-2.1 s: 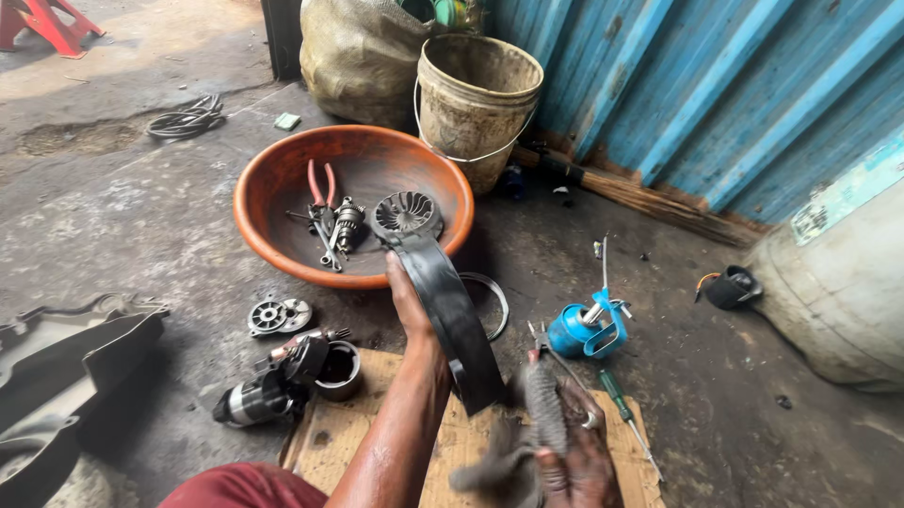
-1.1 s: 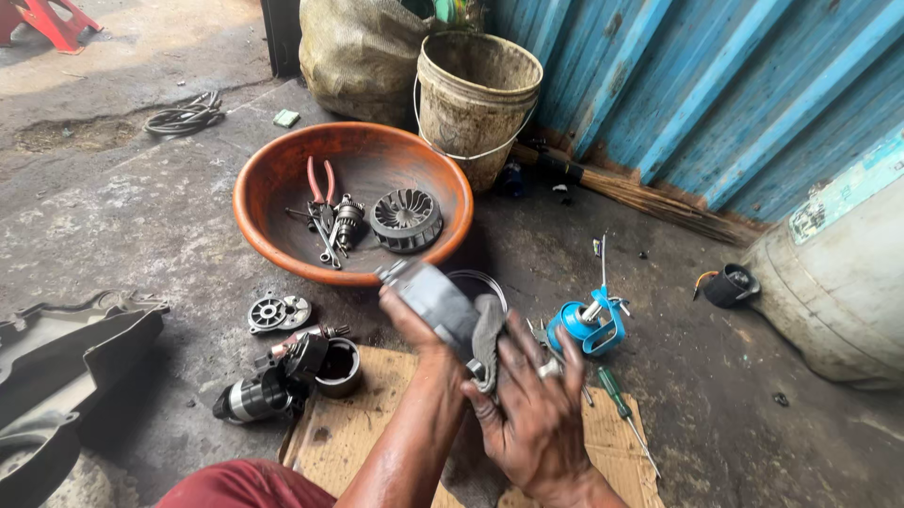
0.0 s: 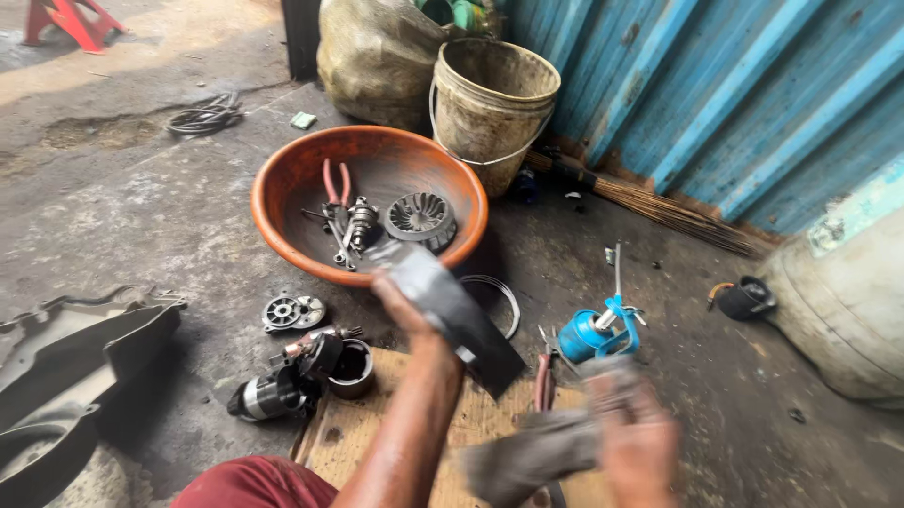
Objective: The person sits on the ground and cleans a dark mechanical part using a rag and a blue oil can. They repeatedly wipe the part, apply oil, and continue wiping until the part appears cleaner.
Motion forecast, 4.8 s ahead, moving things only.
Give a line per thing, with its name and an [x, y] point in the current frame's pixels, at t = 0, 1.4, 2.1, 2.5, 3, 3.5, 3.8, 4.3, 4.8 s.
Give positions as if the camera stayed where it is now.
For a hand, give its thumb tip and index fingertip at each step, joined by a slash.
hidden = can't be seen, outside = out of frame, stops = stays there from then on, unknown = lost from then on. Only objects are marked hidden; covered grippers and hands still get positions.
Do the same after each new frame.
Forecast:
black round engine cover: [452, 313] [453, 296] [429, 300] [458, 308] [502, 318] [513, 308] [508, 306] [495, 305] [476, 299]
grey rag: [544, 444] [512, 368] [478, 426] [635, 353] [565, 228] [582, 228] [519, 380] [501, 377] [499, 354]
left hand: [377, 265]/[402, 262] [468, 273]/[510, 286] [357, 256]/[377, 256] [387, 243]/[420, 231] [526, 299]/[550, 321] [551, 311]/[551, 326] [484, 274]/[523, 300] [474, 288]/[522, 315] [443, 280]/[472, 283]
right hand: [603, 382]/[603, 371] [525, 277]/[519, 253] [518, 443]/[539, 371] [659, 366]/[612, 348] [564, 221]/[570, 225] [578, 221]/[584, 231] [522, 401]/[536, 369] [511, 405]/[517, 375] [504, 379]/[511, 350]

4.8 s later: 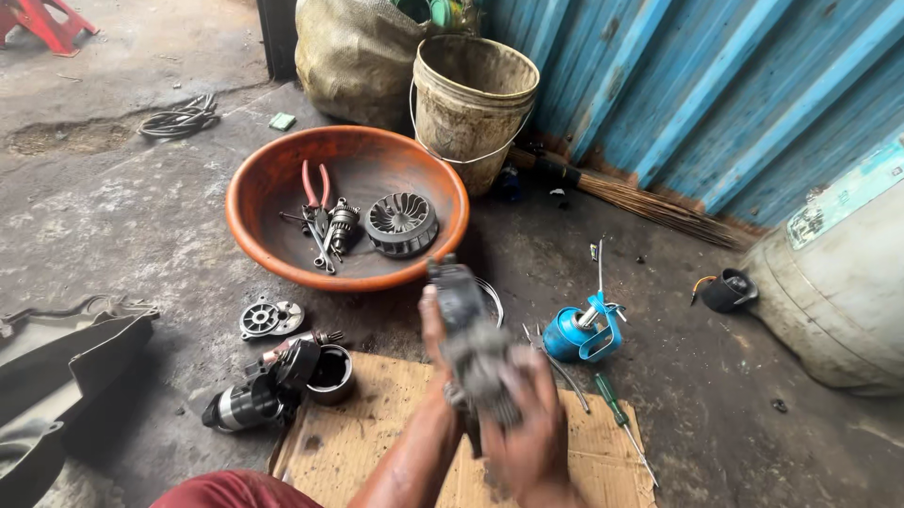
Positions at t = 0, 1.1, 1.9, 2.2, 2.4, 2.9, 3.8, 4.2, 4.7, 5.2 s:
black round engine cover: [460, 313] [446, 285] [497, 335] [489, 359] [494, 357] [490, 337] [495, 361] [481, 355] [491, 329] [475, 329]
grey rag: [483, 370] [467, 319] [527, 400] [549, 413] [546, 397] [509, 345] [543, 347] [515, 407] [506, 354] [503, 359]
left hand: [427, 295]/[457, 297] [407, 282]/[450, 290] [461, 301]/[506, 301] [444, 278]/[503, 306] [465, 288]/[509, 313] [468, 298]/[508, 321] [465, 294]/[508, 322] [438, 287]/[482, 306] [457, 288]/[499, 311] [431, 290]/[473, 301]
right hand: [489, 395]/[494, 365] [460, 332]/[459, 316] [478, 389]/[532, 345] [525, 434]/[534, 411] [575, 343]/[547, 337] [515, 390]/[504, 332] [566, 357]/[557, 339] [531, 429]/[525, 401] [512, 372]/[515, 357] [502, 388]/[503, 369]

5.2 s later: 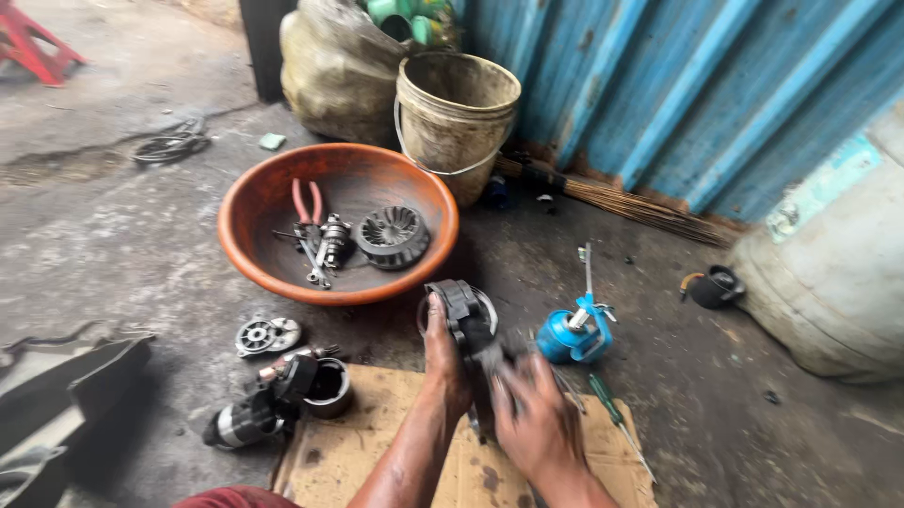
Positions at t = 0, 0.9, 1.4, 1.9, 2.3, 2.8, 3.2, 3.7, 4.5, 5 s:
black round engine cover: [470, 332] [490, 329] [474, 338] [470, 338] [480, 325] [485, 352] [486, 332] [467, 329] [471, 349] [475, 356]
grey rag: [499, 360] [506, 308] [492, 344] [474, 388] [502, 305] [519, 302] [528, 401] [533, 462] [518, 459] [521, 459]
left hand: [425, 294]/[467, 304] [467, 306]/[511, 318] [440, 298]/[484, 311] [402, 293]/[450, 299] [454, 295]/[500, 301] [454, 296]/[495, 310] [433, 267]/[479, 274] [414, 277]/[465, 287] [442, 303]/[479, 321] [474, 301]/[487, 348]
right hand: [498, 388]/[498, 369] [511, 328]/[516, 313] [501, 349]/[498, 337] [488, 415]/[487, 396] [492, 302]/[497, 301] [496, 307]/[505, 310] [506, 331]/[509, 325] [522, 476]/[515, 447] [510, 500]/[500, 464] [598, 307]/[643, 297]

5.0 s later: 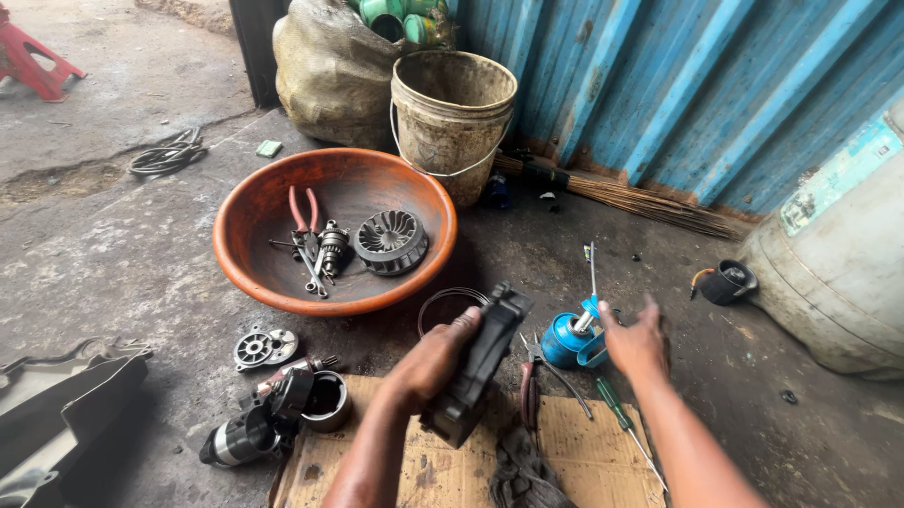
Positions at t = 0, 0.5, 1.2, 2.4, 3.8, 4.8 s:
black round engine cover: [476, 367] [489, 369] [492, 378] [489, 364] [487, 379] [481, 375]
blue oil can pump top with spout: [593, 309] [643, 294] [517, 300] [493, 360] [603, 264] [580, 277]
left hand: [473, 310]/[488, 357] [479, 310]/[503, 343] [488, 324]/[508, 348] [476, 302]/[511, 319] [485, 322]/[509, 356] [480, 326]/[498, 363]
right hand: [604, 310]/[651, 299] [657, 302]/[653, 294] [558, 308]/[561, 288] [545, 372]/[554, 349] [596, 284]/[604, 279] [608, 294]/[617, 287]

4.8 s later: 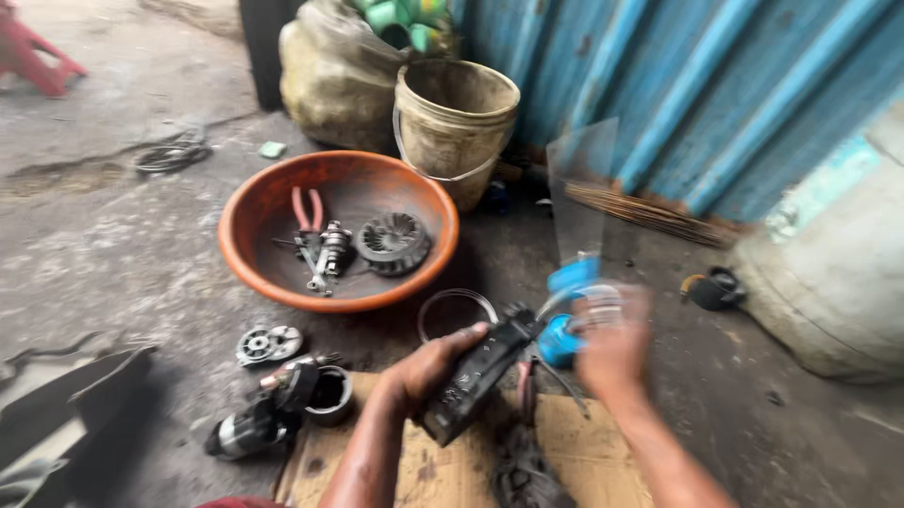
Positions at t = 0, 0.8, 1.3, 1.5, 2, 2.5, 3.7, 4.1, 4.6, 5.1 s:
black round engine cover: [477, 375] [476, 368] [487, 363] [485, 376] [488, 375] [480, 366] [484, 335] [480, 341] [479, 334] [469, 325]
blue oil can pump top with spout: [575, 279] [585, 321] [574, 322] stops
left hand: [477, 328]/[494, 365] [468, 317]/[490, 344] [480, 317]/[511, 349] [484, 320]/[514, 346] [487, 320]/[516, 345] [477, 313]/[510, 334] [454, 306]/[494, 319] [453, 308]/[494, 327] [441, 302]/[489, 319] [443, 304]/[481, 320]
right hand: [600, 297]/[608, 291] [577, 327]/[608, 317] [498, 427]/[473, 389] [514, 360]/[502, 331] [524, 314]/[517, 313] [510, 336]/[504, 323] [499, 405]/[492, 374] [507, 397]/[501, 375] [475, 431]/[471, 382] [465, 414]/[458, 384]

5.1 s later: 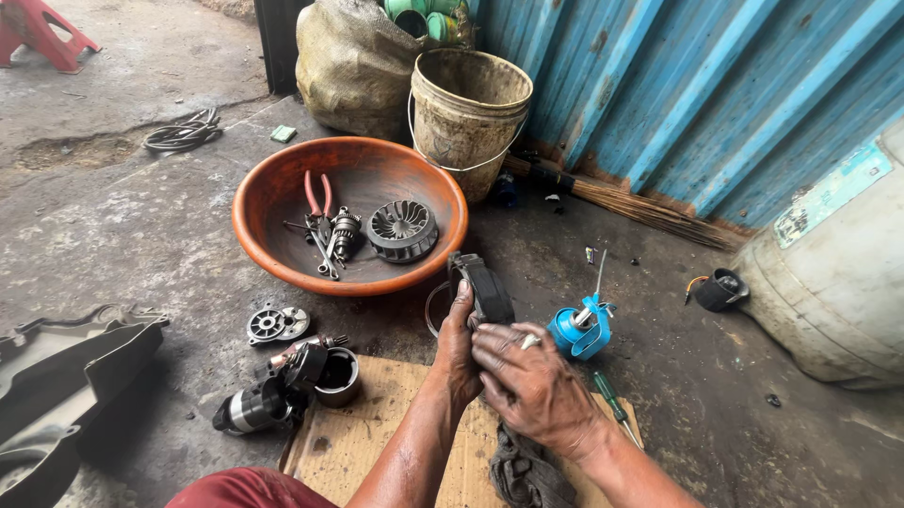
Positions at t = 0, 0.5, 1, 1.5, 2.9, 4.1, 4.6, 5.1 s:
black round engine cover: [487, 303] [499, 314] [490, 314] [528, 372] [488, 367] [499, 363] [498, 370] [522, 351]
left hand: [463, 282]/[500, 299] [465, 279]/[498, 284] [463, 281]/[504, 295] [530, 328]/[549, 354] [512, 333]/[525, 346] [515, 333]/[532, 345] [516, 329]/[531, 343] [503, 309]/[527, 341]
right hand: [483, 388]/[477, 359] [503, 409]/[500, 356] [489, 433]/[483, 362] [551, 310]/[558, 292] [539, 306]/[544, 290] [559, 320]/[551, 309] [532, 334]/[530, 325] [500, 391]/[492, 365]

